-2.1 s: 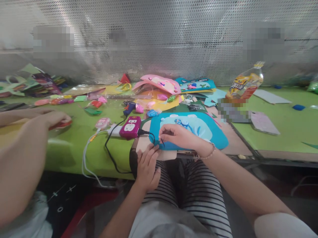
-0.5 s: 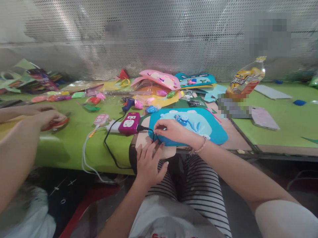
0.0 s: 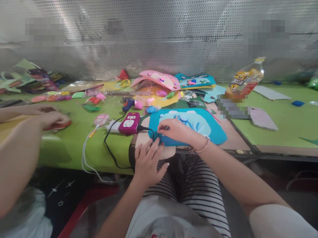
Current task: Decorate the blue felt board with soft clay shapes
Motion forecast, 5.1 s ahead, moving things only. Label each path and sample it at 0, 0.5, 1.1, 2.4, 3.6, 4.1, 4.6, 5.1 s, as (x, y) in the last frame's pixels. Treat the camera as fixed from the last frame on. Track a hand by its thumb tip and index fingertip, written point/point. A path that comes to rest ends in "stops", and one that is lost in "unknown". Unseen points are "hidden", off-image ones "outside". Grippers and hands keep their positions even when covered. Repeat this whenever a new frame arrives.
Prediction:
left hand: (166, 161)/(164, 145) (170, 160)/(163, 143) (173, 150)/(160, 137) (172, 145)/(162, 133) (172, 145)/(158, 131) (168, 152)/(158, 136) (170, 158)/(164, 142) (171, 159)/(164, 143)
right hand: (159, 131)/(158, 134) (161, 130)/(160, 133) (165, 131)/(162, 134) (169, 134)/(165, 136) (175, 139)/(165, 133) (176, 137)/(162, 131) (176, 138)/(164, 135) (177, 137)/(164, 135)

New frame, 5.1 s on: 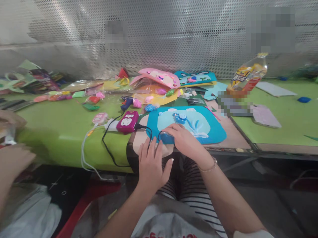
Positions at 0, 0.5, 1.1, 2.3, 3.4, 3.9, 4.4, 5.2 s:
black clay lump in clear wrapper: (195, 101) (195, 101) (195, 101) (192, 99) (177, 97) (175, 97) (177, 98) (175, 96)
left hand: (169, 158)/(162, 142) (167, 154)/(159, 138) (166, 147)/(158, 133) (160, 113)/(158, 97) (179, 96)/(178, 95) (179, 97)/(177, 95) (180, 98)/(178, 97) (177, 95)/(175, 93)
right hand: (176, 136)/(162, 133) (177, 136)/(162, 133) (171, 136)/(160, 130) (191, 101)/(195, 97) (189, 94)/(189, 91) (188, 96)/(187, 94) (187, 97)/(186, 97) (187, 98)/(189, 97)

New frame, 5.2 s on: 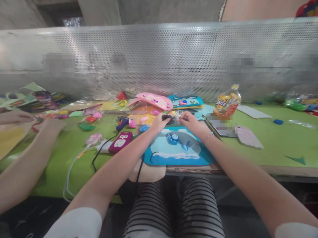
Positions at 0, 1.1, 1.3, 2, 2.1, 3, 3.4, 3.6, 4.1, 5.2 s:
left hand: (170, 117)/(168, 115) (171, 117)/(170, 117) (171, 118)/(170, 117) (173, 120)/(173, 120) (173, 120)/(173, 121) (170, 115)/(170, 115) (173, 117)/(173, 117) (174, 118)/(175, 118) (168, 113)/(169, 113) (169, 114)/(170, 113)
right hand: (178, 120)/(180, 119) (179, 121)/(178, 119) (178, 123)/(174, 120) (177, 126)/(177, 127) (177, 126)/(177, 128) (182, 116)/(179, 116) (177, 124)/(175, 125) (176, 125)/(175, 128) (184, 112)/(183, 113) (177, 120)/(178, 120)

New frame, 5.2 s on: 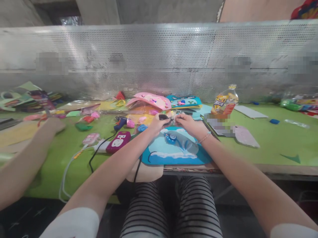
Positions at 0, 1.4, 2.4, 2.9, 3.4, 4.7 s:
black clay lump in clear wrapper: (165, 117) (167, 119) (175, 119) (179, 119) stops
left hand: (167, 113)/(168, 113) (168, 116)/(168, 115) (171, 115)/(172, 116) (158, 110)/(170, 114) unknown
right hand: (174, 120)/(175, 120) (173, 119)/(176, 123) (173, 121)/(172, 120) (169, 126)/(163, 119) (167, 130)/(160, 120) (164, 140)/(156, 124)

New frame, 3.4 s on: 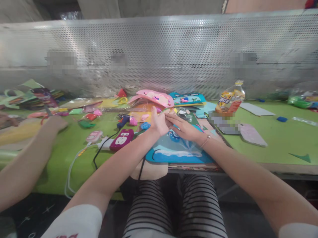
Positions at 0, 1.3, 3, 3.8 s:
right hand: (171, 128)/(164, 117) (169, 138)/(160, 122) (162, 105)/(158, 93) (148, 104)/(146, 97)

